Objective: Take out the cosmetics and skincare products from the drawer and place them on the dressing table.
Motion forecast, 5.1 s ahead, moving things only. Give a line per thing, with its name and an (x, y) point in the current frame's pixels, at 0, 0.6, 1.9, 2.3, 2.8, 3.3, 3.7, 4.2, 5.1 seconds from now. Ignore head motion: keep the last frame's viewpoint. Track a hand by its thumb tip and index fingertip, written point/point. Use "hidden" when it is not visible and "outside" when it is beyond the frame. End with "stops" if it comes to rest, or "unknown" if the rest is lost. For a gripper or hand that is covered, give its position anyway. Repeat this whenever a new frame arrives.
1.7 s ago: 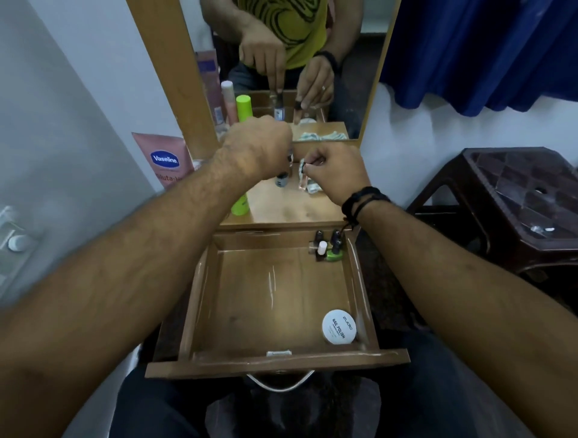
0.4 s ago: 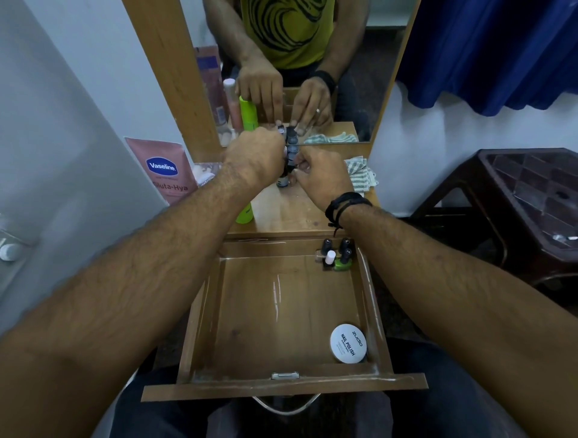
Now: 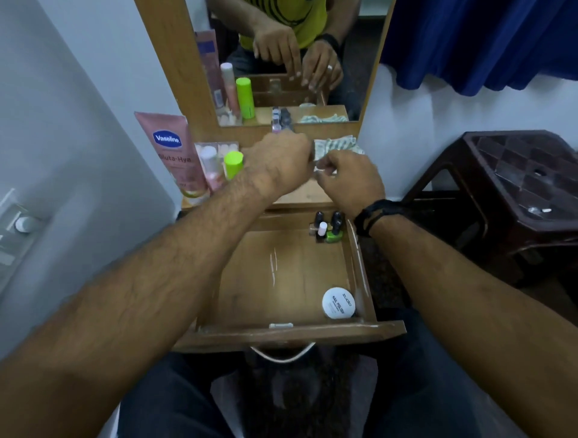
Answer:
dark red nail polish with white cap: (322, 232) (324, 231) (288, 165) (276, 157) stops
green nail polish with black cap: (334, 233) (333, 232) (312, 167) (291, 158) stops
clear beige nail polish with black cap: (317, 223) (317, 223) (317, 223) (317, 223) (317, 223) (317, 223) (317, 223) (322, 226) (316, 242)
yellow nail polish with black cap: (336, 219) (336, 219) (336, 219) (336, 219) (336, 219) (336, 219) (336, 219) (334, 223) (335, 237)
left hand: (307, 159)/(307, 156) (319, 232)/(320, 227) (294, 134)/(291, 130) (272, 134)/(271, 128) (273, 138)/(273, 130) (278, 137)/(275, 128) (322, 201)/(321, 192) (308, 225)/(317, 209) (318, 226)/(310, 213)
right hand: (318, 171)/(319, 169) (340, 234)/(338, 221) (318, 151)/(319, 145) (298, 141)/(295, 138) (291, 139)/(289, 133) (298, 142)/(300, 134) (339, 201)/(337, 201) (341, 230)/(336, 214) (336, 225)/(343, 224)

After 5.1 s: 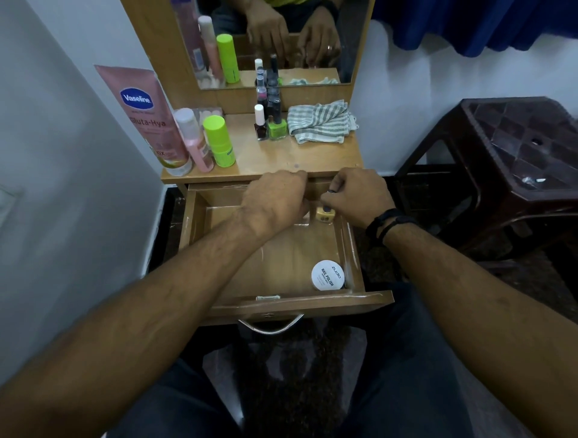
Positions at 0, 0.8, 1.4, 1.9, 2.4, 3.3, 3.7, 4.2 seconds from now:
clear beige nail polish with black cap: (305, 216) (265, 140) (264, 138) (262, 134) (260, 129) stops
yellow nail polish with black cap: (325, 210) (282, 133) (279, 134) (279, 129) stops
round white nail polish remover tub: (328, 275) (328, 275) (328, 275) (328, 275) (328, 275) (307, 243) (282, 170) (274, 158)
left hand: (306, 199)/(298, 185) (256, 112)/(255, 106) (252, 109)/(252, 98) (271, 115)/(267, 108) (310, 254)/(306, 256) (299, 237)/(298, 237) (267, 166)/(263, 168) (263, 169)/(256, 153)
right hand: (325, 198)/(333, 196) (284, 114)/(283, 115) (279, 112)/(278, 107) (287, 121)/(289, 114) (320, 261)/(324, 263) (305, 247)/(311, 232) (272, 191)/(285, 153) (268, 172)/(279, 150)

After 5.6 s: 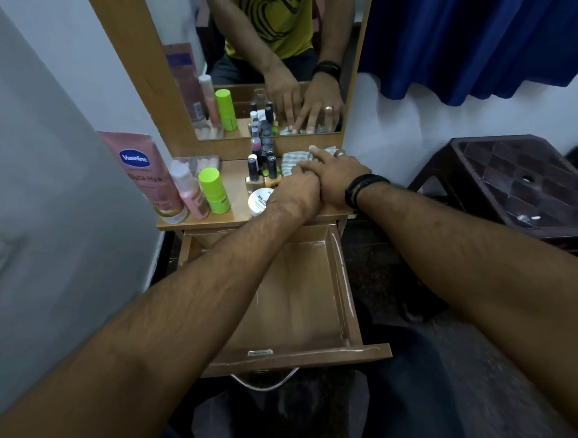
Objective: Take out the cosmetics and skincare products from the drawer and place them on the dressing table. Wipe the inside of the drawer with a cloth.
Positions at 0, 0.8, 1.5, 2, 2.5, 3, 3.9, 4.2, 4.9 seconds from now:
green and white striped cloth: (303, 161) (332, 226) (277, 298) (262, 277) (203, 269) (261, 262) (227, 340) (244, 270) (184, 359)
left hand: (314, 194)/(309, 171) (311, 217)/(310, 198) (269, 279)/(268, 270) (189, 295)/(178, 279) (188, 295)/(179, 287) (187, 295)/(180, 286) (186, 297)/(180, 287) (186, 298)/(180, 287) (181, 293)/(180, 289)
right hand: (316, 192)/(298, 164) (322, 220)/(328, 204) (286, 287)/(294, 276) (284, 278)/(283, 270) (222, 272)/(226, 261) (278, 260)/(290, 253) (260, 323)/(241, 326) (265, 269)/(264, 256) (214, 341)/(213, 359)

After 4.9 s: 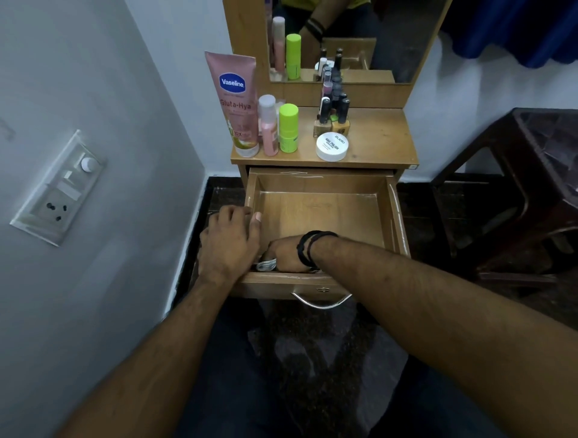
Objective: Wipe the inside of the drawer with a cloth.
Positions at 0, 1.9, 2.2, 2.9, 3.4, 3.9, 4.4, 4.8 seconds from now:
green and white striped cloth: (266, 263) (264, 225) (267, 213) (263, 212) (272, 263) (277, 263) (262, 263) (382, 266)
left hand: (257, 215)/(249, 216) (255, 210)/(249, 212) (248, 205)/(245, 204) (248, 207)/(246, 206) (248, 207)/(244, 208) stops
right hand: (277, 264)/(278, 276) (258, 200)/(257, 200) (267, 196)/(268, 197) (261, 204)/(257, 190) (278, 261)/(257, 263) (273, 267)/(260, 268) (275, 266)/(267, 266) (363, 263)/(356, 262)

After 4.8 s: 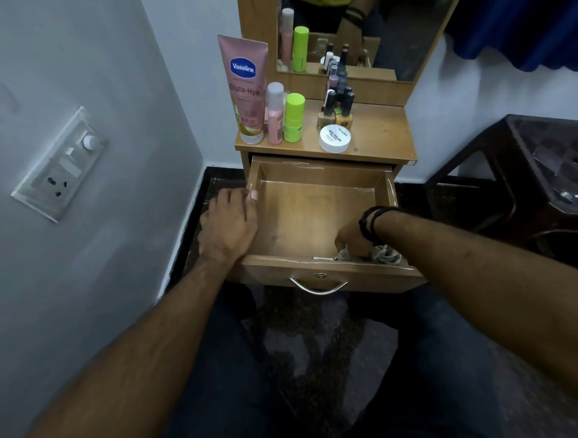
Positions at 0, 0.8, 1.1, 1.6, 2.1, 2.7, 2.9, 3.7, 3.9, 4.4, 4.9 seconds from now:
green and white striped cloth: (377, 256) (307, 251) (252, 246) (347, 253) (358, 255) (240, 229) (218, 253) (296, 258) (275, 255) (339, 259) (376, 261)
left hand: (253, 192)/(248, 197) (233, 182)/(239, 191) (223, 180)/(232, 190) (255, 198)/(248, 199) (251, 193)/(246, 198) (186, 182)/(204, 188) (178, 181)/(197, 187) (238, 180)/(247, 193) (247, 185)/(251, 204) (259, 195)/(257, 202) (263, 198)/(256, 205)
right hand: (360, 251)/(353, 252) (295, 240)/(290, 244) (260, 234)/(260, 247) (349, 243)/(323, 250) (360, 247)/(343, 255) (263, 241)/(245, 227) (227, 272)/(213, 268) (307, 290)/(292, 279) (278, 279)/(271, 275) (341, 290)/(329, 270) (379, 293)/(366, 268)

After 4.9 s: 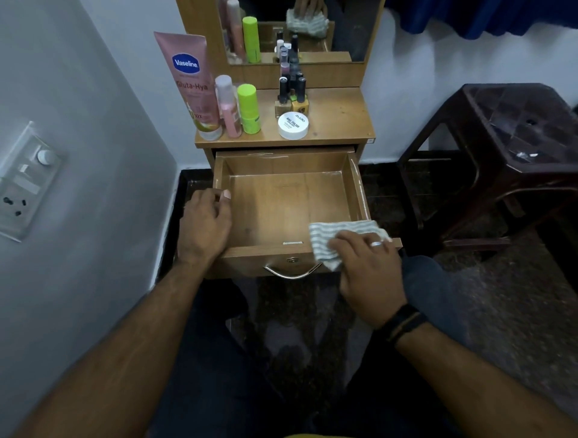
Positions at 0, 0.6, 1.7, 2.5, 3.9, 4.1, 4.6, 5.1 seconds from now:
green and white striped cloth: (341, 238) (363, 237) (377, 197) (355, 178) (355, 192) (349, 209) (355, 233) (346, 230)
right hand: (347, 268)/(333, 247) (369, 267)/(354, 246) (393, 209)/(381, 194) (363, 191)/(359, 184) (352, 231)/(350, 227) (357, 223)/(346, 218) (355, 233)/(358, 228) (339, 224)/(343, 220)

